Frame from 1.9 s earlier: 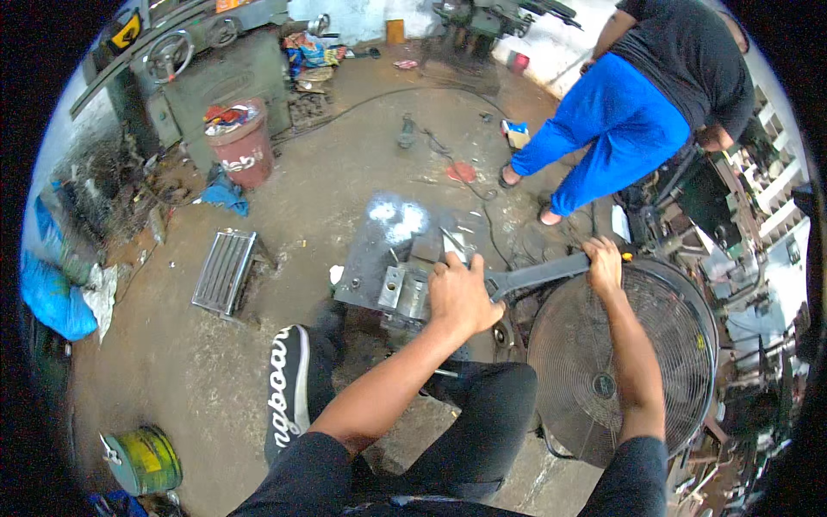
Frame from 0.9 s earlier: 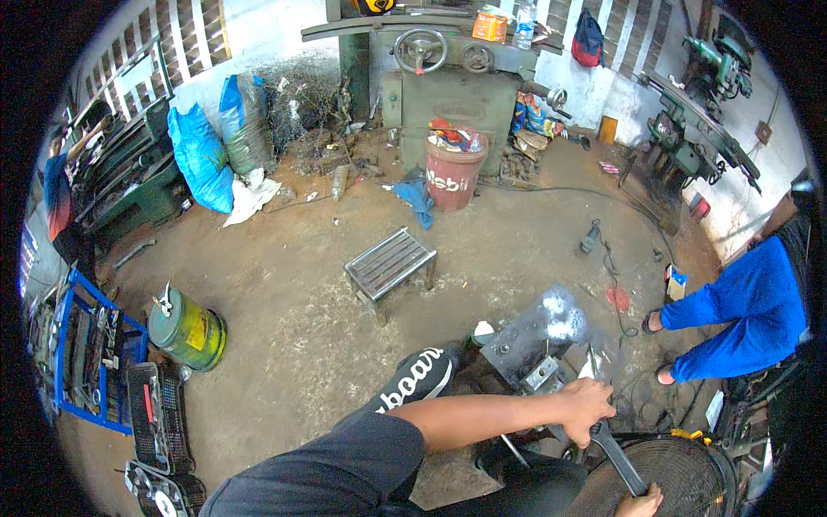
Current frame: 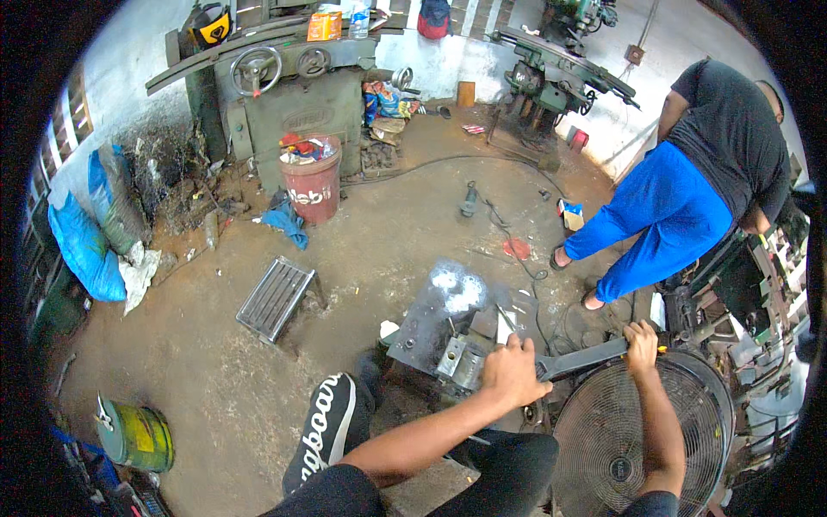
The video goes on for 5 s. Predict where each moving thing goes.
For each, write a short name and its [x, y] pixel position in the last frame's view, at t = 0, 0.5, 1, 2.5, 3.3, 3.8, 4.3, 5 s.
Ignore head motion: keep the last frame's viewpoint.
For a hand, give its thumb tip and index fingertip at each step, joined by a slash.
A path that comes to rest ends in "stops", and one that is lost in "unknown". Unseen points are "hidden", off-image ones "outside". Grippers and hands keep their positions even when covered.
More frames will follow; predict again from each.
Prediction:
large adjustable wrench: [576, 359] [574, 356] [570, 350] [568, 390] [523, 433] [564, 363] [557, 394] [574, 370]
left hand: [543, 383]/[521, 350] [543, 382]/[516, 351] [536, 378]/[511, 345] [525, 399]/[524, 363] [489, 402]/[509, 375] [538, 389]/[514, 360] [527, 408]/[516, 371] [540, 392]/[522, 357]
right hand: [629, 339]/[628, 337] [625, 336]/[625, 334] [623, 340]/[621, 336] [617, 404]/[628, 397] [541, 491]/[553, 483] [608, 374]/[609, 355] [596, 411]/[607, 397] [624, 368]/[626, 363]

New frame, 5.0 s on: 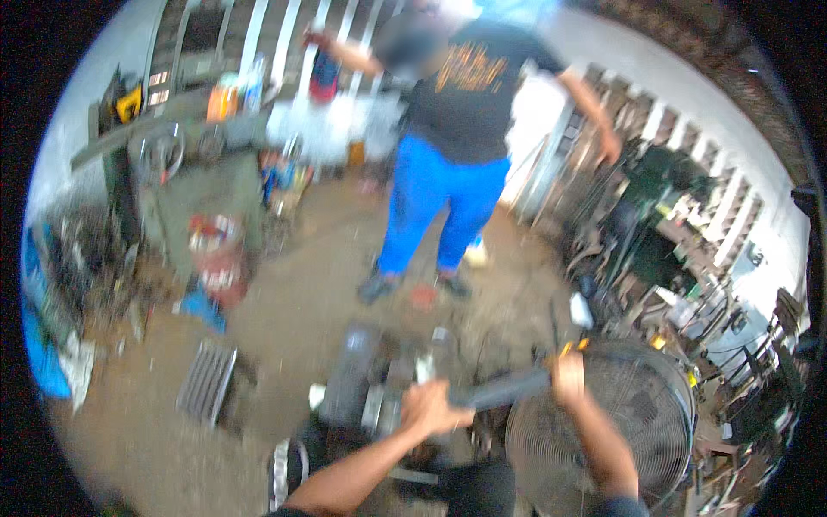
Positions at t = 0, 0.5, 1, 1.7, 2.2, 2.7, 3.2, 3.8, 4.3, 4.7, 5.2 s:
large adjustable wrench: [498, 390] [492, 409] [472, 473] [441, 345] [452, 449] [451, 462] [448, 474] [437, 476] [420, 478] stops
left hand: [467, 418]/[442, 392] [461, 431]/[445, 401] [433, 449]/[445, 420] [459, 398]/[415, 381] [416, 432]/[396, 419] [422, 480]/[449, 492] [380, 396]/[440, 401] [403, 392]/[449, 407] [403, 390]/[441, 413] [420, 374]/[406, 375] [447, 397]/[441, 409]
right hand: [548, 374]/[549, 368] [542, 410]/[548, 398] [505, 504]/[522, 497] [439, 293]/[431, 288] [495, 508]/[510, 501] outside outside outside outside outside outside

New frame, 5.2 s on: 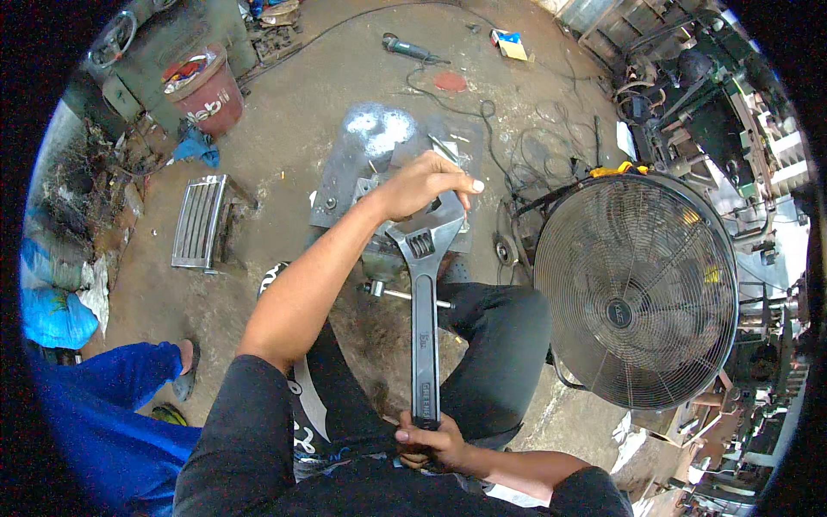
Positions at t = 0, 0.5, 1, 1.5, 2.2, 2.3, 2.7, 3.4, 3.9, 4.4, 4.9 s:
large adjustable wrench: [424, 308] [396, 308] [453, 318] [454, 319] [535, 248] [540, 245] [551, 212] [440, 119] [508, 182] [470, 275] [439, 291]
left hand: [473, 190]/[464, 207] [461, 198]/[459, 213] [465, 192]/[465, 204] [470, 201]/[471, 210] [486, 229]/[481, 195] [490, 239]/[480, 207] [507, 224]/[479, 188] [464, 186]/[417, 149] [413, 204]/[449, 159] [403, 187]/[452, 160] [370, 193]/[410, 166]
right hand: [395, 434]/[407, 433] [329, 427]/[352, 433] [443, 440]/[456, 422] [446, 451]/[459, 439] [612, 296]/[611, 275] [614, 281]/[614, 260] [612, 224]/[610, 195] [446, 55]/[431, 48] [569, 177]/[570, 170] [498, 344]/[519, 325] [436, 385]/[444, 365]

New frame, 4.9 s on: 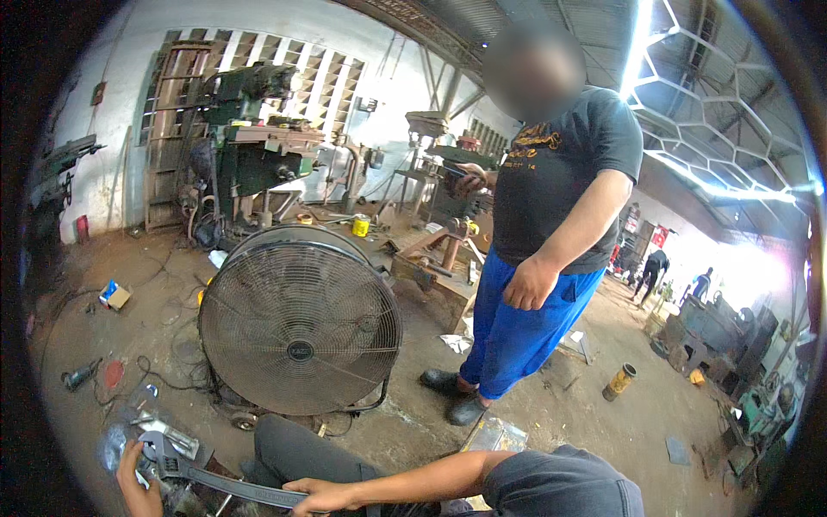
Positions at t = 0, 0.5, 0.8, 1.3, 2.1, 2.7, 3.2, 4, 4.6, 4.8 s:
large adjustable wrench: [222, 483] [231, 486] [229, 483] [229, 483] [222, 484] [238, 483] [226, 481] [222, 502] stops
left hand: [148, 485]/[135, 448] [148, 479]/[134, 457] [152, 480]/[140, 463] [161, 490]/[151, 476] [167, 495]/[149, 479] outside [280, 512]/[308, 487] outside outside outside
right hand: [295, 515]/[288, 505] [295, 497]/[280, 508] [296, 497]/[283, 511] [293, 496]/[283, 511] [292, 499]/[285, 514] outside/[293, 508] [314, 512]/[286, 462] outside/[271, 499] [137, 475]/[127, 440] [150, 476]/[150, 461]

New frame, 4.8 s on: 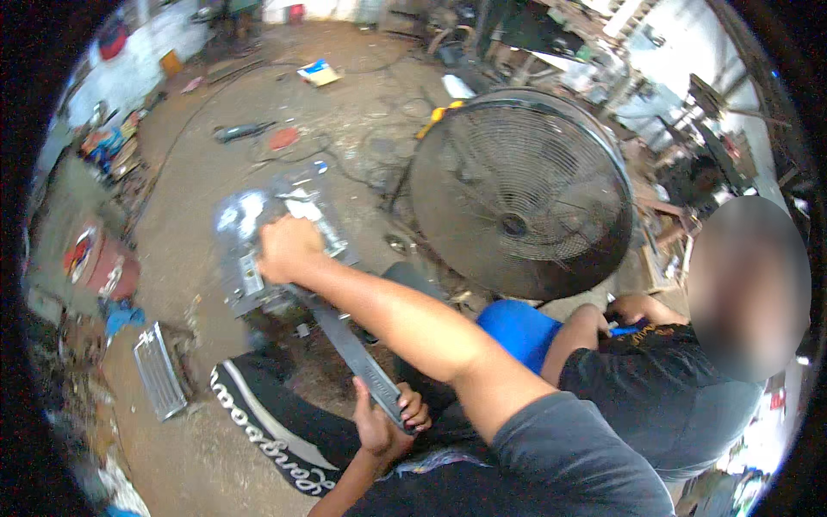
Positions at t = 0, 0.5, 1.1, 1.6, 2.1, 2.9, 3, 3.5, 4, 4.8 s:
large adjustable wrench: [336, 330] [330, 338] [317, 340] [318, 342] [302, 343] [303, 340] [298, 339] [263, 291] [261, 310] [298, 336]
left hand: [349, 376]/[399, 407] [337, 378]/[387, 408] [327, 380]/[367, 416] [317, 375]/[361, 409] [306, 377]/[346, 415] [301, 397]/[352, 435] [298, 398]/[338, 419] [217, 283]/[234, 280] [275, 221]/[275, 238] [281, 215]/[287, 239]
right hand: [267, 262]/[277, 246] [267, 255]/[271, 245] [270, 258]/[276, 247] [270, 256]/[275, 247] [267, 248]/[271, 221] [296, 280]/[332, 231] [333, 358]/[349, 328] [288, 402]/[280, 403] [279, 433]/[275, 438] [330, 430]/[346, 438]

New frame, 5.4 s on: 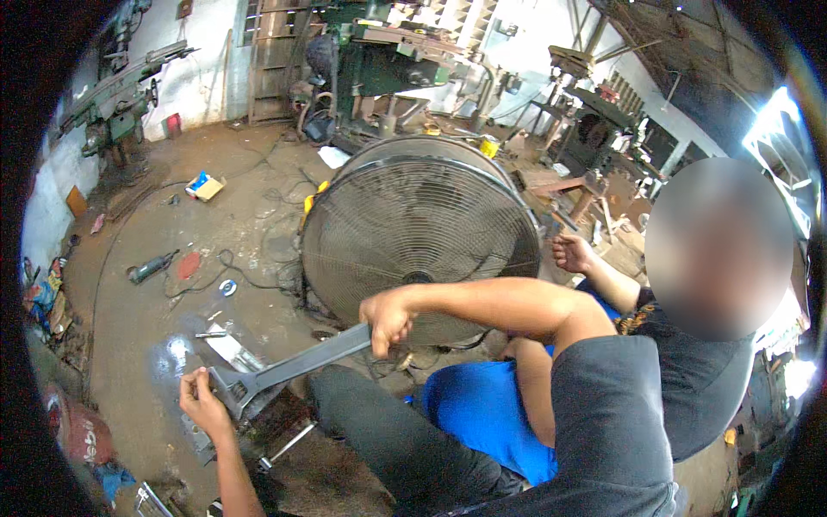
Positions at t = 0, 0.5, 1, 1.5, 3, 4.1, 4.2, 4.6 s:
large adjustable wrench: [287, 370] [268, 330] [207, 314] [295, 452] [213, 308] [302, 480] [308, 477] [285, 340]
left hand: [199, 368]/[205, 377] [260, 379]/[214, 366] [255, 372]/[193, 367] [232, 441]/[221, 443] [199, 470]/[202, 477] [240, 407]/[237, 404] [243, 403]/[241, 403] [229, 366]/[245, 366]
right hand: [384, 363]/[388, 346] [320, 273]/[315, 268] [191, 246]/[191, 246] outside/[367, 488] [168, 245]/[165, 243] outside outside [349, 315]/[330, 301]

